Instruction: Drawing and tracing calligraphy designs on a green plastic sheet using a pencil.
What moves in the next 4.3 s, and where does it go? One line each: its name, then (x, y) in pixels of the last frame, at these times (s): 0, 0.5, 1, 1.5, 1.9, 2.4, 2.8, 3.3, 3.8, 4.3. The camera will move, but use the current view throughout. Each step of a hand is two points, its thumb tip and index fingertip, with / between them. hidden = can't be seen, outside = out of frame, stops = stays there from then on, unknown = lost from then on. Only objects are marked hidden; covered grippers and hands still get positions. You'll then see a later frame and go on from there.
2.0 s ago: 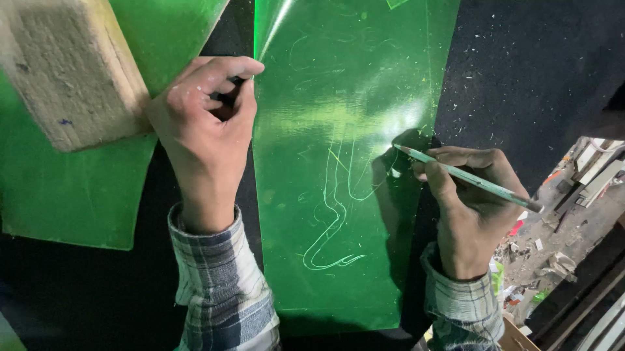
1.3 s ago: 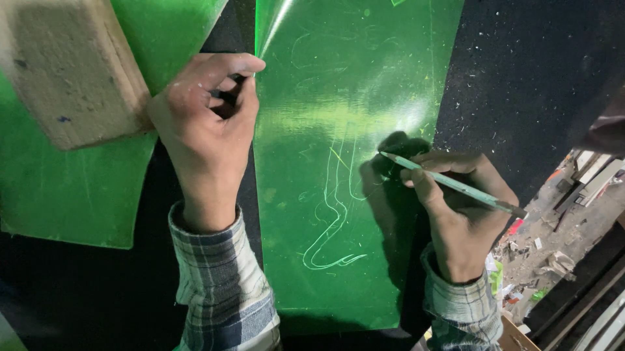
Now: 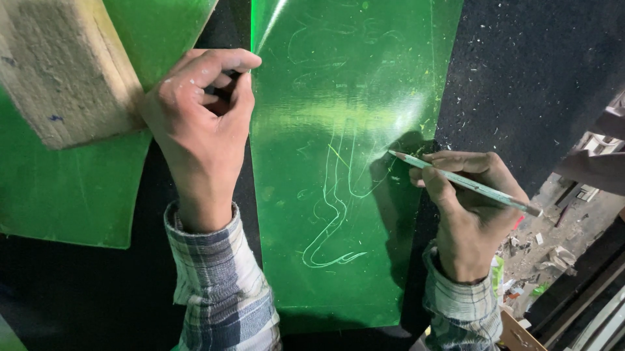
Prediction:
pale green pencil: (465, 182) (462, 184) (455, 196) (444, 210) (428, 224) (441, 196) (445, 161) (438, 162) (435, 174) (426, 190)
left hand: (248, 73)/(251, 60) (246, 71)/(251, 65) (241, 76)/(249, 67) (240, 76)/(248, 66) (240, 76)/(248, 67) (242, 76)/(250, 66) (243, 74)/(247, 61) (242, 71)/(247, 60) (235, 70)/(242, 63) (232, 70)/(238, 58)
right hand: (434, 167)/(439, 168) (435, 168)/(439, 167) (424, 178)/(432, 172) (413, 192)/(420, 186) (397, 211)/(402, 205) (415, 178)/(419, 171) (412, 145)/(422, 144) (407, 142)/(417, 139) (402, 154)/(410, 158) (393, 175)/(401, 168)

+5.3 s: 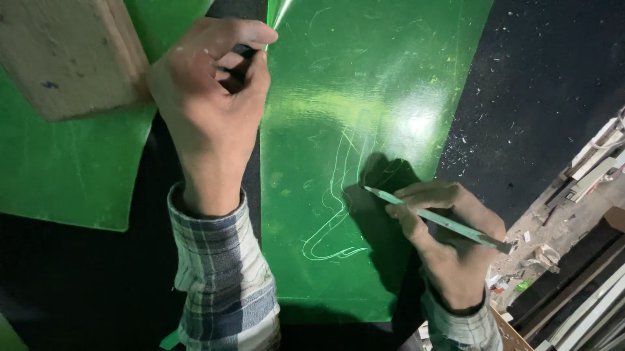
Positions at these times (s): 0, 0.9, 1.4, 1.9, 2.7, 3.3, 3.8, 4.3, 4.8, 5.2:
pale green pencil: (436, 218) (468, 144) (480, 147) (501, 149) (492, 132) (499, 142) (502, 140) (488, 135) stops
right hand: (405, 208)/(409, 199) (434, 128)/(441, 129) (449, 134)/(455, 135) (478, 136)/(484, 142) (459, 120)/(468, 119) (470, 127)/(476, 135) (474, 126)/(485, 121) (450, 117)/(463, 114) (457, 121)/(466, 118) (449, 126)/(460, 121)

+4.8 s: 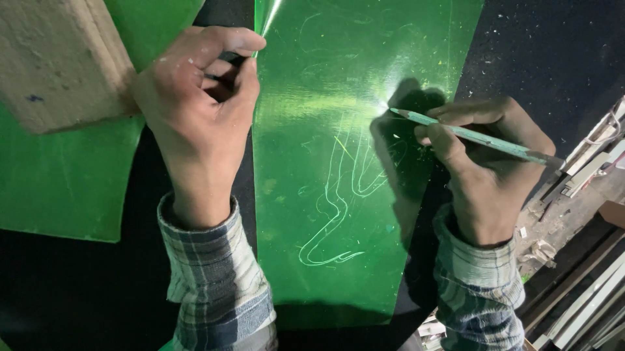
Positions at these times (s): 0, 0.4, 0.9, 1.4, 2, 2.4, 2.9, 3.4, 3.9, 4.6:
pale green pencil: (475, 137) (471, 138) (458, 114) (459, 127) (458, 115) (459, 116) (454, 139) (459, 144) (481, 137) (466, 118)
right hand: (442, 121)/(451, 117) (434, 127)/(445, 122) (418, 100)/(435, 94) (426, 109)/(439, 113) (421, 94)/(436, 96) (423, 96)/(437, 97) (417, 121)/(430, 118) (426, 129)/(434, 125) (451, 125)/(465, 126) (423, 100)/(443, 99)

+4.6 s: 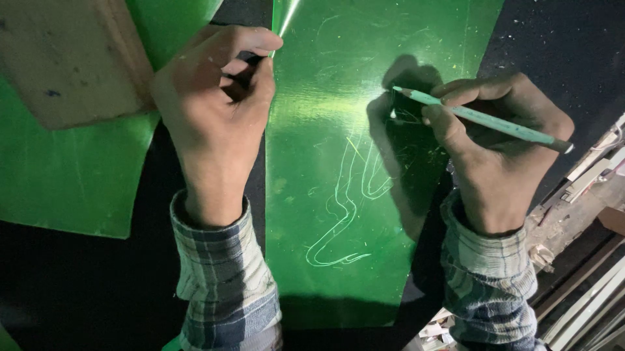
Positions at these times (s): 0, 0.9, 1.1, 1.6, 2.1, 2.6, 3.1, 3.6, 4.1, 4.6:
pale green pencil: (482, 119) (479, 105) (479, 100) (465, 99) (451, 107) (449, 122) (452, 109) (455, 120) (433, 108) (426, 111)
left hand: (266, 51)/(266, 49) (267, 55)/(266, 41) (264, 57)/(266, 49) (264, 57)/(264, 50) (275, 53)/(266, 40) (272, 55)/(267, 43) (271, 55)/(267, 50) (276, 59)/(273, 44) (274, 62)/(275, 53) (278, 53)/(270, 47)
right hand: (439, 101)/(459, 100) (433, 88)/(453, 89) (435, 86)/(450, 90) (421, 87)/(436, 89) (411, 92)/(424, 93) (408, 104)/(422, 101) (411, 90)/(427, 88) (412, 99)/(425, 99) (393, 92)/(401, 93) (385, 99)/(398, 100)

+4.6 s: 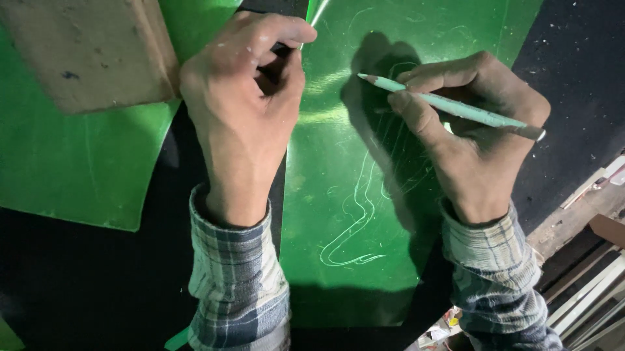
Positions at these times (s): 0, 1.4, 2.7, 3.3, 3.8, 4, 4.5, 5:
pale green pencil: (451, 106) (480, 100) (512, 82) (516, 83) (516, 79) (525, 74) (500, 61) (480, 47)
right hand: (408, 93)/(421, 94) (435, 80)/(447, 81) (471, 63)/(482, 63) (475, 63)/(485, 66) (471, 62)/(482, 62) (481, 53)/(492, 66) (456, 50)/(464, 51) (442, 35)/(449, 37)

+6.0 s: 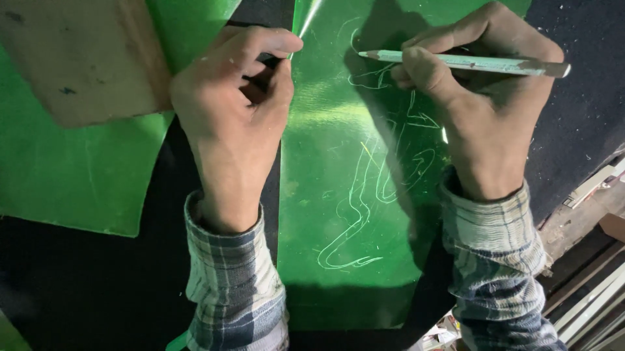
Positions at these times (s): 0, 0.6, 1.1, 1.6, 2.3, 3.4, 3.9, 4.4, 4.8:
pale green pencil: (464, 62) (499, 61) (528, 42) (470, 43) (481, 34) (543, 37) (535, 38) outside outside
left hand: (287, 56)/(287, 49) (284, 60)/(290, 49) (288, 63)/(291, 53) (291, 58)/(292, 52) (288, 58)/(290, 46) (286, 64)/(291, 52) (286, 68)/(287, 58) (282, 61)/(286, 50) (287, 59)/(288, 50)
right hand: (419, 51)/(427, 62) (455, 62)/(459, 60) (502, 51)/(512, 50) (422, 43)/(424, 46) (440, 39)/(443, 33) (508, 35)/(524, 15) (490, 47)/(497, 40) (452, 2)/outside (431, 15)/outside

